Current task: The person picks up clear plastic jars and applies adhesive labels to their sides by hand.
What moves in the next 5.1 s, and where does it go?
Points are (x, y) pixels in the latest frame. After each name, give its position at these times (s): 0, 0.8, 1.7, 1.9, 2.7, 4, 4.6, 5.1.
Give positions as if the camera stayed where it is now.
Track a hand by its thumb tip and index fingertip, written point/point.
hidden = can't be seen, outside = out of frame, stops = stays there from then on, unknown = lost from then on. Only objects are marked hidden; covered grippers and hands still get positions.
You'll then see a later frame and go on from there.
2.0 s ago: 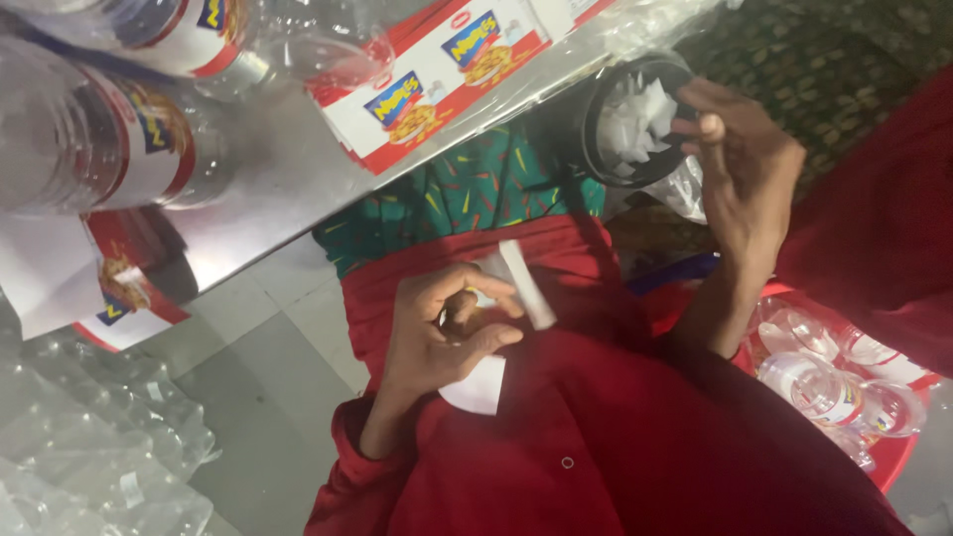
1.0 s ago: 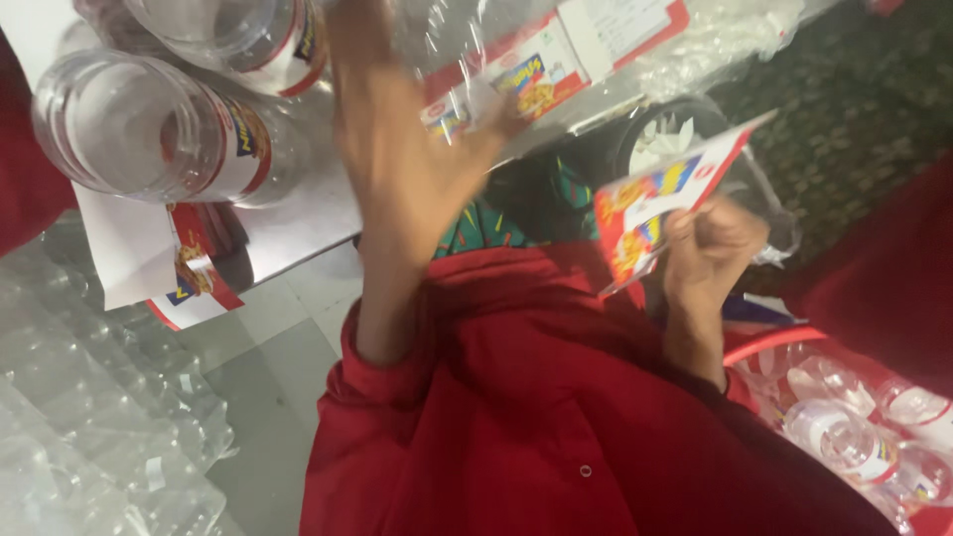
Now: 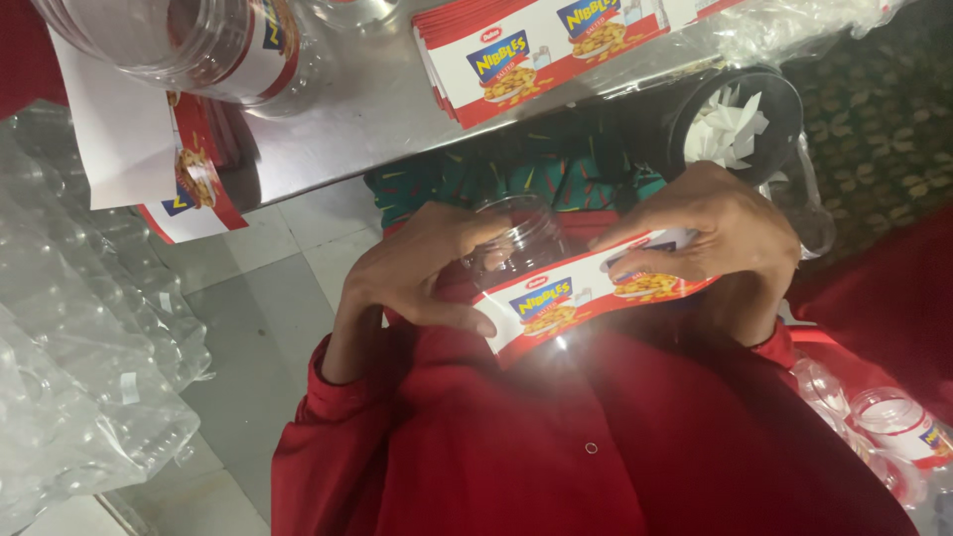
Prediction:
clear plastic jar: (533, 275) (545, 274) (590, 162) (584, 166) (332, 36) (301, 159) (290, 87) (330, 10)
red and white Nibbles label: (588, 290) (530, 264) (580, 165) (580, 169) (415, 40) (292, 167) (321, 44) (417, 17)
red and white Nibbles label: hidden hidden (532, 65) (541, 66) (604, 193) (523, 244) stops
left hand: (491, 330)/(504, 255) (472, 286)/(462, 237) (520, 228)/(513, 162) (535, 223)/(526, 166) (412, 92)/(395, 46) (333, 236)/(293, 250) (319, 196)/(305, 195) (374, 62)/outside
right hand: (619, 275)/(603, 242) (576, 276)/(550, 195) (616, 213)/(625, 206) (626, 187)/(629, 171) (705, 146)/(710, 144) (566, 339)/(564, 313) stops

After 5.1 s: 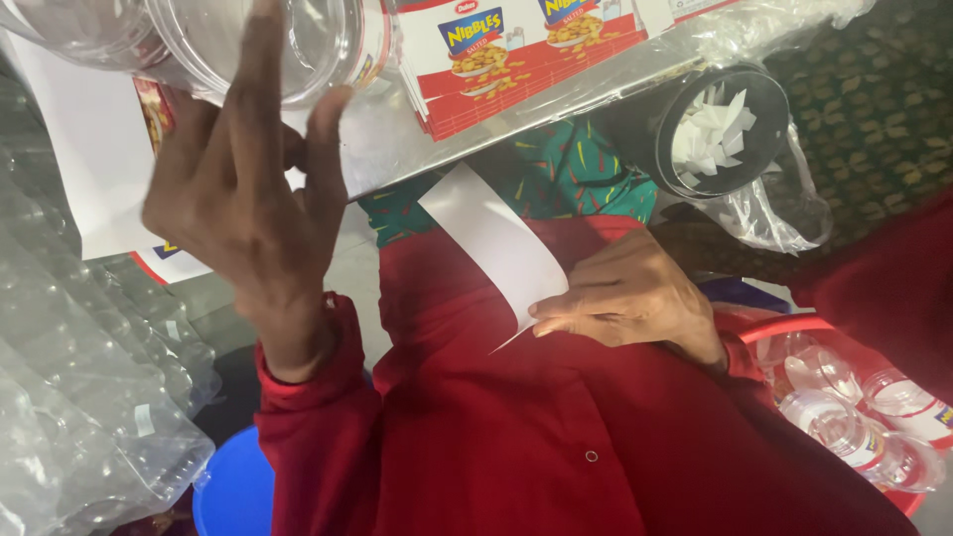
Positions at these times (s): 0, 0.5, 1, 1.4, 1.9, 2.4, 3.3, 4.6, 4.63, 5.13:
clear plastic jar: (283, 37) (292, 111) (289, 145) (241, 89) (271, 43) (285, 29) stops
red and white Nibbles label: (372, 37) (293, 101) (283, 156) (332, 75) (342, 51) (337, 45) stops
red and white Nibbles label: (499, 246) (508, 244) (516, 223) (521, 224) (518, 220) (501, 269) (525, 246) (507, 308) (508, 308) (510, 317)
small white backing strip: hidden hidden hidden hidden hidden hidden hidden (573, 220) (570, 221) (541, 206)
left hand: (336, 83)/(261, 24) (425, 267)/(456, 291) (302, 221)/(191, 235) (271, 198)/(296, 169) (291, 118)/(313, 89) (467, 262)/(488, 240) (522, 263)/(514, 261) (477, 298)/(471, 298) (491, 296)/(484, 290) (525, 271)/(518, 262)
right hand: (546, 340)/(544, 315) (596, 268)/(606, 246) (574, 278)/(588, 258) (575, 277)/(591, 259) (580, 275)/(592, 254) (553, 353)/(551, 333) (546, 242)/(560, 214) (560, 248)/(579, 207) (557, 249)/(578, 209) (530, 275)/(551, 237)

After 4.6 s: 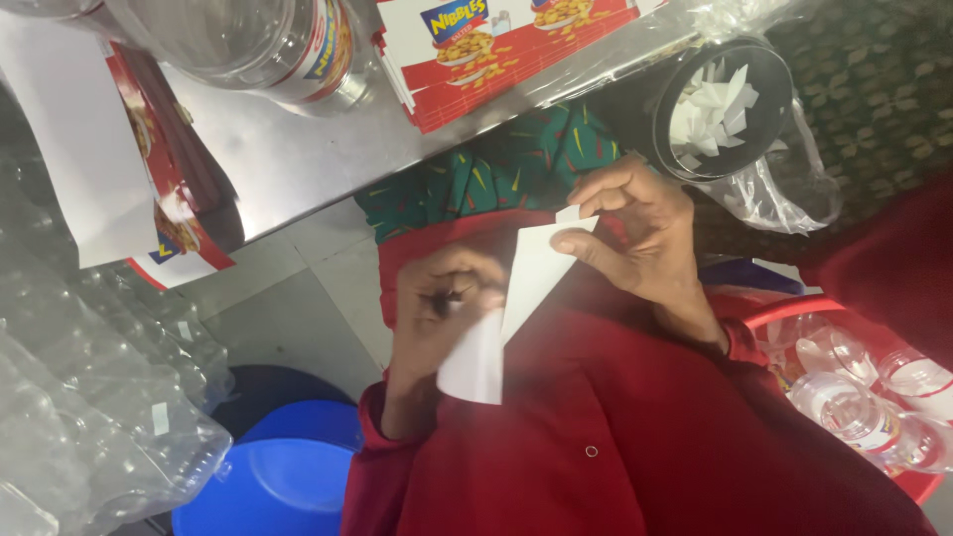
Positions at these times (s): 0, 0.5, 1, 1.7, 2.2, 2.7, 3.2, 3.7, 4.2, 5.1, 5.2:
clear plastic jar: hidden hidden hidden hidden hidden hidden (501, 239) (461, 297) (494, 307) (489, 314) (506, 311)
red and white Nibbles label: (509, 305) (512, 314) (532, 305) (546, 302) (733, 230) (832, 169) (695, 230) (737, 195) (562, 306) (495, 324) (502, 317)
small white backing strip: (569, 214) (539, 200) (642, 168) hidden hidden hidden hidden hidden hidden hidden hidden
left hand: (492, 294)/(485, 288) (526, 266)/(518, 258) (541, 280)/(534, 274) (564, 283)/(544, 220) (857, 192)/outside outside (427, 201)/(446, 229) (384, 248)/(386, 240) (468, 363)/(469, 280) (447, 345)/(452, 296) (450, 340)/(448, 292)
right hand: (557, 243)/(577, 201) (530, 271)/(549, 232) (694, 158)/(685, 170) (736, 140)/(777, 100) (776, 184)/(783, 164) (836, 180)/(824, 180) (702, 192)/(714, 181) (782, 195)/(818, 182) (600, 261)/(595, 244) (549, 278)/(508, 252) (550, 292)/(501, 238)

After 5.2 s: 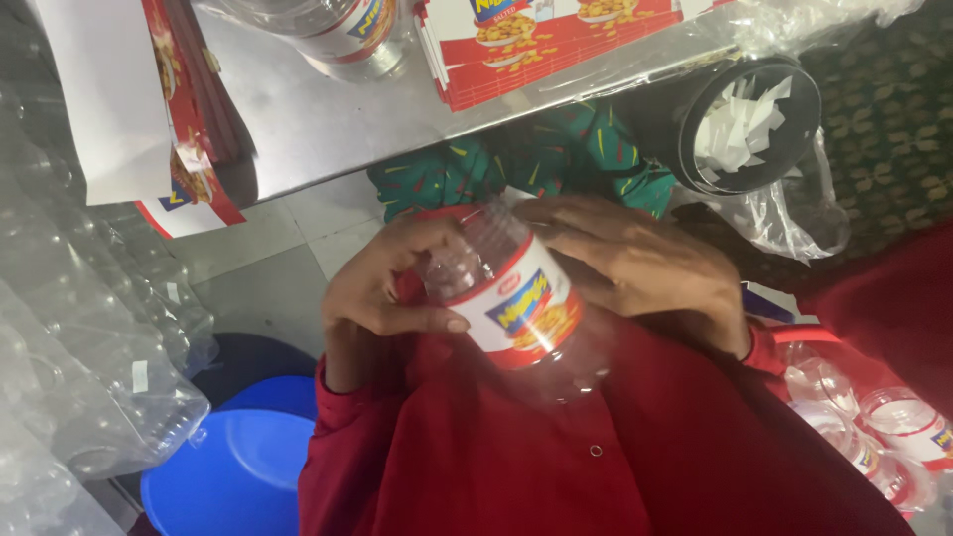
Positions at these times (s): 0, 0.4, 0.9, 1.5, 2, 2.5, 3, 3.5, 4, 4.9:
clear plastic jar: (521, 302) (534, 114) (581, 162) (367, 186) (253, 110) (241, 80) stops
red and white Nibbles label: (517, 308) (504, 113) (571, 164) (422, 188) (333, 121) (319, 94) stops
red and white Nibbles label: hidden hidden hidden hidden (532, 45) (625, 12) (620, 31) (612, 19) (504, 205) (526, 220)
left hand: (461, 327)/(463, 277) (451, 195)/(437, 124) (510, 221)/(512, 174) (393, 251)/(378, 243) (272, 117)/(268, 124) (281, 209)/(175, 213) (489, 191)/(469, 168) (543, 210)/(513, 136) (516, 227)/(500, 208) (558, 238)/(551, 239)
right hand: (564, 289)/(522, 229) (582, 227)/(620, 198) (594, 223)/(623, 211) (568, 143)/(617, 30) (557, 90)/outside (587, 76)/(565, 48) (595, 97)/(575, 68) (596, 75)/(590, 57) (543, 217)/(550, 169) (611, 195)/(604, 201)

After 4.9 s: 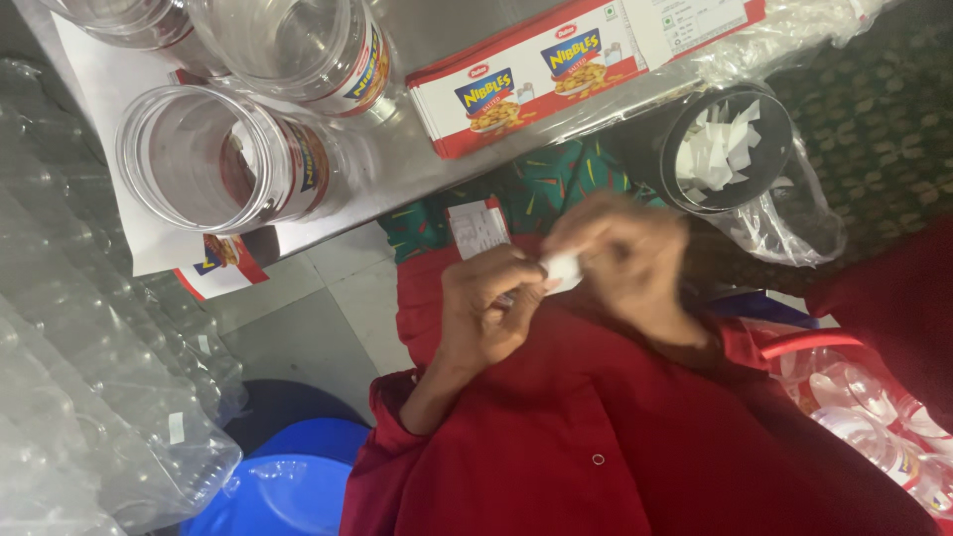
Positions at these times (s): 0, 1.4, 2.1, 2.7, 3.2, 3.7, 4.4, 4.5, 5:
red and white Nibbles label: (514, 261) (517, 321) (538, 302) (566, 379) (802, 205) (814, 161) (605, 330) (594, 324) (555, 317)
small white backing strip: hidden (533, 209) (789, 123) hidden hidden hidden hidden hidden hidden
left hand: (546, 274)/(540, 276) (535, 276)/(534, 266) (543, 295)/(531, 287) (630, 320)/(643, 300) unknown
right hand: (589, 233)/(584, 238) (520, 278)/(537, 248) (808, 153)/(791, 138) (624, 293)/(630, 210) (751, 191)/(759, 171) (822, 184)/(783, 189) (631, 301)/(625, 278) (616, 297)/(606, 276) (577, 283)/(563, 263)

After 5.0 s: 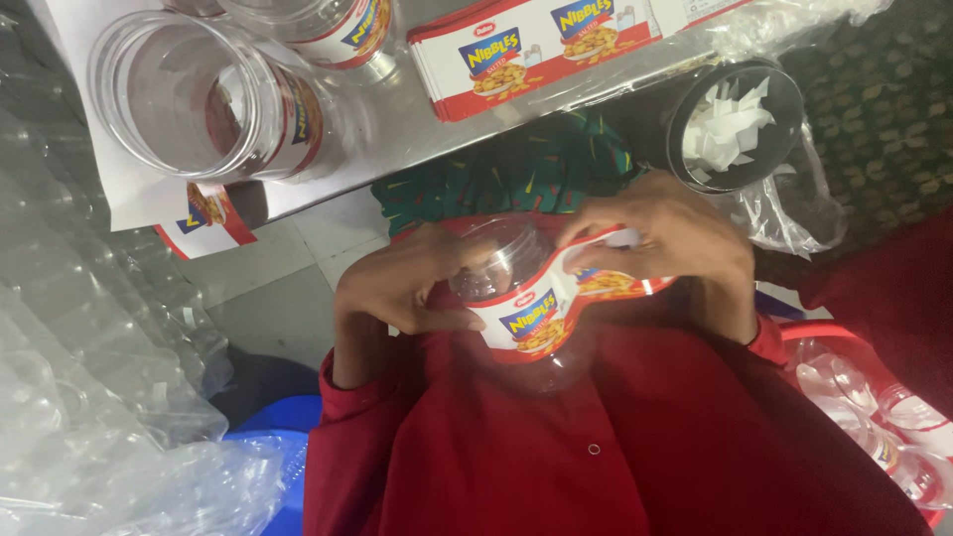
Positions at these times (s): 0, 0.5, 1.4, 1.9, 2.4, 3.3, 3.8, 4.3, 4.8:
clear plastic jar: (521, 302) (560, 159) (606, 166) (568, 171) outside outside stops
red and white Nibbles label: (551, 298) (508, 154) (600, 171) (589, 172) outside outside stops
red and white Nibbles label: hidden hidden (545, 67) (643, 181) (633, 190) (548, 235) (556, 232) (576, 256) (414, 297)
small white backing strip: hidden hidden hidden hidden hidden hidden hidden (775, 167) (567, 217)
left hand: (472, 330)/(510, 263) (457, 207)/(450, 139) (543, 229)/(526, 150) (539, 214)/(545, 161) outside (567, 256)/(568, 234) (571, 250)/(557, 241) (572, 267)/(558, 263) (266, 220)/(308, 243)
right hand: (576, 263)/(563, 241) (585, 224)/(632, 158) (627, 223)/(635, 216) (690, 127)/(702, 112) (712, 156)/(722, 149) (608, 223)/(640, 146) (587, 233)/(603, 202) (786, 159)/(768, 165) (587, 233)/(593, 212)

